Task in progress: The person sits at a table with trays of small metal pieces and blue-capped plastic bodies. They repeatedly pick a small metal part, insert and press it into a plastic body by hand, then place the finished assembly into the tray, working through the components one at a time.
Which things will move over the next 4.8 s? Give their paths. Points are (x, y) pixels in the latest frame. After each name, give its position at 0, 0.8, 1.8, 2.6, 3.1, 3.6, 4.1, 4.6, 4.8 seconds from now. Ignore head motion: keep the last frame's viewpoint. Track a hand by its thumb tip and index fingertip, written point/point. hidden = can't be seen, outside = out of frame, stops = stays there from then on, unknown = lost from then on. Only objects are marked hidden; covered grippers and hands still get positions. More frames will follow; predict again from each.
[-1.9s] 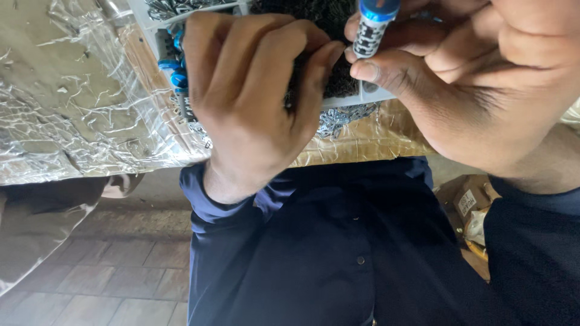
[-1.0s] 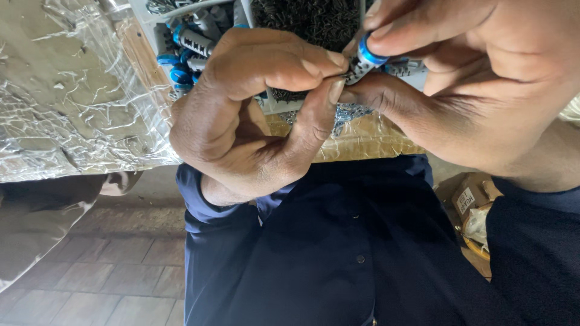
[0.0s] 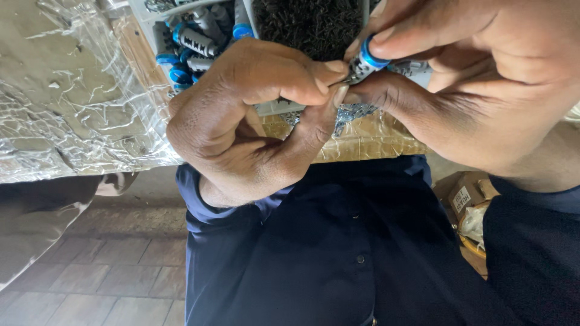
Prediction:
grey slotted lock cylinder with blue cap: (366, 62) (360, 57) (378, 30) (356, 63) (371, 32) (376, 48) (359, 85) (378, 38) (377, 36)
left hand: (332, 90)/(313, 85) (329, 79)/(297, 65) (331, 52)/(322, 40) (333, 74)/(300, 63) (325, 43)/(316, 22) (351, 81)/(335, 61) (357, 99)/(330, 82) (318, 43)/(315, 28) (329, 42)/(323, 15)
right hand: (366, 80)/(389, 37) (371, 77)/(374, 41) (387, 59)/(401, 17) (371, 73)/(367, 44) (383, 65)/(407, 40) (380, 82)/(397, 25) (369, 90)/(373, 64) (387, 66)/(411, 36) (391, 59)/(408, 33)

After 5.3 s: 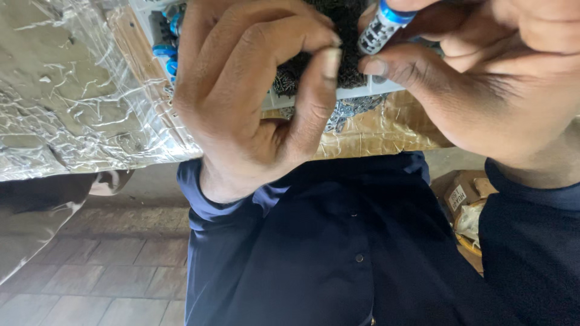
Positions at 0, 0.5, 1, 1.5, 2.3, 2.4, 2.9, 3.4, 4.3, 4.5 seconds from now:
grey slotted lock cylinder with blue cap: (382, 29) (382, 25) (378, 41) (353, 99) (384, 36) (383, 37) (378, 23) (385, 21) (378, 27) (375, 43)
left hand: (340, 42)/(328, 29) (338, 38)/(321, 30) (359, 64)/(340, 45) (349, 118)/(318, 102) (359, 74)/(354, 51) (378, 57)/(370, 28) (316, 45)/(318, 18) (317, 38)/(317, 9) (323, 36)/(313, 30) (322, 66)/(298, 45)
right hand: (392, 56)/(411, 8) (382, 54)/(393, 29) (386, 74)/(393, 21) (364, 101)/(371, 85) (374, 72)/(404, 12) (375, 75)/(405, 13) (392, 53)/(407, 30) (393, 44)/(392, 23) (382, 56)/(399, 19) (378, 71)/(401, 11)

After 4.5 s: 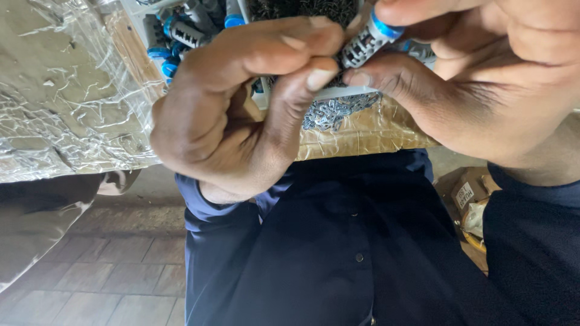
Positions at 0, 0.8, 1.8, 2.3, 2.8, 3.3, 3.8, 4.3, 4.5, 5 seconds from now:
grey slotted lock cylinder with blue cap: (369, 42) (350, 114) (416, 4) (420, 181) (452, 158) (472, 165) (568, 167) (545, 102) (544, 157) (364, 196)
black-headed keys on a ring: hidden hidden hidden hidden hidden hidden (509, 166) (493, 109) stops
left hand: (314, 66)/(288, 46) (348, 128)/(314, 96) (329, 47)/(342, 37) (444, 80)/(467, 72) (410, 49)/(443, 20) unknown
right hand: (374, 70)/(394, 9) (368, 105)/(360, 93) (468, 67)/(505, 47) (416, 192)/(439, 171) (438, 173)/(464, 158) (457, 177)/(487, 159) (530, 169)/outside (514, 118)/outside (510, 167)/outside (363, 211)/(364, 178)

